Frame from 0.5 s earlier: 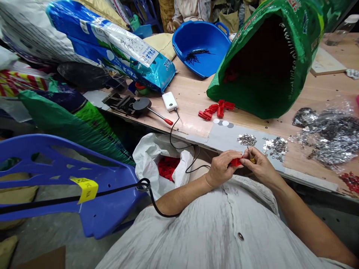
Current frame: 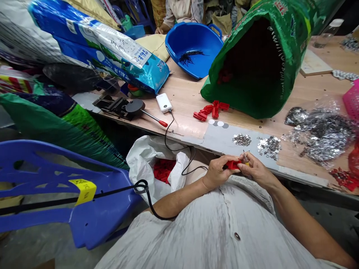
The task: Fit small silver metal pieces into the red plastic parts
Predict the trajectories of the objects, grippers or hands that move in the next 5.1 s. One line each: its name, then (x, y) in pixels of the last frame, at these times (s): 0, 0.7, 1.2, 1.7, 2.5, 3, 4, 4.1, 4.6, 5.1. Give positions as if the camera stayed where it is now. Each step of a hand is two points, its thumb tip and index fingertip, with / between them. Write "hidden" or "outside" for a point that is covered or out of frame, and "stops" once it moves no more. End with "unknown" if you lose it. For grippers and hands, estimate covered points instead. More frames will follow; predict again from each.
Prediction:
red plastic part: (234, 165) (225, 153) (224, 153) (227, 151) (231, 152) (232, 152) (228, 148) (228, 149) (227, 149) (229, 152)
small metal hand tool: (246, 159) (252, 145) (247, 144) (247, 151) (247, 154) (243, 154) (236, 153) (235, 153) (236, 153) (238, 154)
left hand: (241, 171)/(239, 161) (231, 160)/(228, 149) (228, 157)/(226, 145) (231, 155)/(229, 141) (232, 155)/(233, 143) (234, 157)/(234, 145) (231, 154)/(236, 146) (231, 155)/(235, 147) (232, 155)/(233, 148) (227, 147)/(224, 151)
right hand: (239, 163)/(241, 161) (248, 147)/(246, 146) (247, 145)/(245, 145) (240, 152)/(239, 152) (241, 159)/(238, 150) (238, 157)/(237, 148) (239, 155)/(235, 154) (238, 155)/(234, 154) (238, 154)/(234, 152) (236, 158)/(230, 148)

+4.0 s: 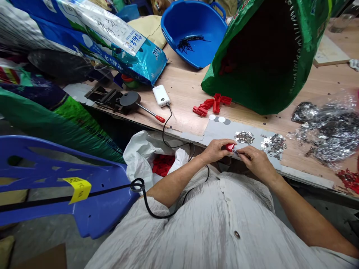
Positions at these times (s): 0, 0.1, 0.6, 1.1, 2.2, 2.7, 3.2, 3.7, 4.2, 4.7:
red plastic part: (229, 147) (229, 147) (228, 148) (231, 153) (160, 164) hidden hidden hidden hidden hidden
red plastic part: (201, 111) (201, 111) (201, 111) (201, 111) (201, 111) (201, 111) (204, 106) (219, 136) (229, 153) (231, 158)
small metal hand tool: (237, 152) (237, 152) (237, 152) (240, 155) (270, 153) (270, 153) (271, 156) (259, 151) (249, 151) (246, 155)
left hand: (232, 153)/(237, 145) (233, 154)/(237, 145) (233, 155)/(234, 147) (228, 147)/(226, 151) (168, 169)/(165, 159) (192, 138)/(191, 126) (202, 117)/(206, 114) (219, 127)/(224, 126) (228, 142)/(232, 148) (232, 146)/(233, 154)
right hand: (241, 154)/(236, 153) (240, 154)/(236, 153) (240, 154)/(236, 151) (237, 159)/(231, 148) (266, 154)/(266, 153) (266, 155)/(265, 152) (265, 157)/(263, 154) (249, 152)/(249, 149) (243, 151)/(239, 150) (242, 154)/(235, 154)

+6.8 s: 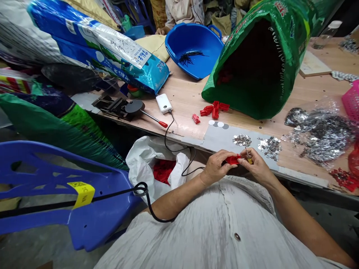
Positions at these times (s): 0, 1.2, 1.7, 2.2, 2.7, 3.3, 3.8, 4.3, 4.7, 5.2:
red plastic part: (233, 160) (232, 160) (230, 155) (231, 153) (232, 152) (229, 150) stops
small metal hand tool: (248, 157) (253, 146) (250, 145) (247, 154) (245, 158) (245, 156) (237, 155) stops
left hand: (238, 165)/(238, 157) (234, 165)/(236, 154) (231, 159)/(232, 145) (231, 155)/(231, 145) (233, 155)/(234, 144) (233, 156)/(236, 147) (232, 156)/(236, 147) stops
right hand: (238, 159)/(242, 156) (250, 146)/(248, 145) (249, 145)/(248, 144) (240, 154)/(240, 157) (237, 160)/(235, 159) (241, 157)/(237, 154) stops

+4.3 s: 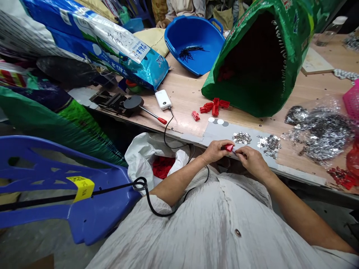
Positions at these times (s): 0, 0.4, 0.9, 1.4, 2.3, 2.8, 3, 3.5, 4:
red plastic part: (228, 148) (228, 147) (228, 148) (229, 150) (210, 148) hidden hidden hidden hidden
red plastic part: (195, 116) (195, 116) (195, 116) (195, 116) (195, 116) (195, 116) (195, 116) (198, 118) (212, 135)
left hand: (232, 154)/(235, 146) (231, 154)/(235, 146) (232, 154)/(234, 147) (229, 144)/(226, 149) (209, 144)/(205, 147) unknown
right hand: (238, 154)/(235, 154) (238, 154)/(234, 154) (239, 153)/(236, 152) (238, 156)/(232, 146) (243, 149)/(236, 144) (242, 149)/(236, 146) (245, 149)/(240, 146) (276, 150)/(274, 147) (264, 137)/(264, 138)

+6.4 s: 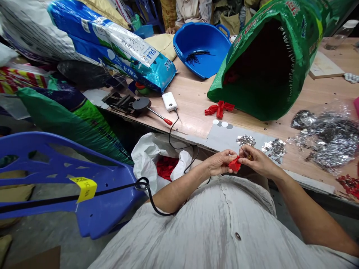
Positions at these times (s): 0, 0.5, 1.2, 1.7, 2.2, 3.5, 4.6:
red plastic part: (235, 164) (236, 157) (238, 166) (228, 154) (228, 152) (230, 149) (232, 149)
small metal hand tool: (246, 154) (251, 152) (250, 162) (252, 145) (249, 143) (246, 152) (239, 155)
left hand: (238, 156)/(236, 157) (242, 163)/(243, 153) (239, 172)/(240, 163) (230, 159)/(230, 152) (230, 156)/(231, 143) (236, 157)/(236, 146) (235, 156)/(239, 148)
right hand: (238, 158)/(242, 158) (242, 154)/(244, 151) (243, 168)/(240, 160) (250, 146)/(247, 145) (247, 144)/(246, 144) (246, 154)/(240, 148) (240, 155)/(236, 155)

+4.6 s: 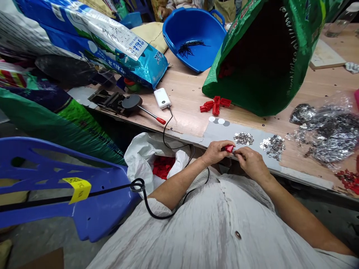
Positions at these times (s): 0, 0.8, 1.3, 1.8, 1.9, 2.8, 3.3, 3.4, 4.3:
red plastic part: (229, 149) (230, 152) (230, 154) (163, 167) hidden hidden hidden hidden hidden
small metal hand tool: (237, 154) (240, 154) (240, 156) (273, 148) (272, 148) (276, 140) hidden hidden hidden
left hand: (232, 155)/(236, 147) (228, 146)/(226, 151) (227, 148)/(225, 153) (170, 171)/(170, 162) (163, 174)/(165, 164) (203, 159)/(205, 152) (205, 157)/(205, 150) (206, 157)/(205, 150) (199, 159)/(198, 153)
right hand: (238, 154)/(234, 154) (238, 158)/(232, 146) (238, 154)/(230, 150) (270, 148)/(270, 147) (269, 147)/(268, 146) (272, 140)/(270, 140) (344, 165)/(342, 164) (356, 169)/(353, 168) (284, 170)/(283, 171)

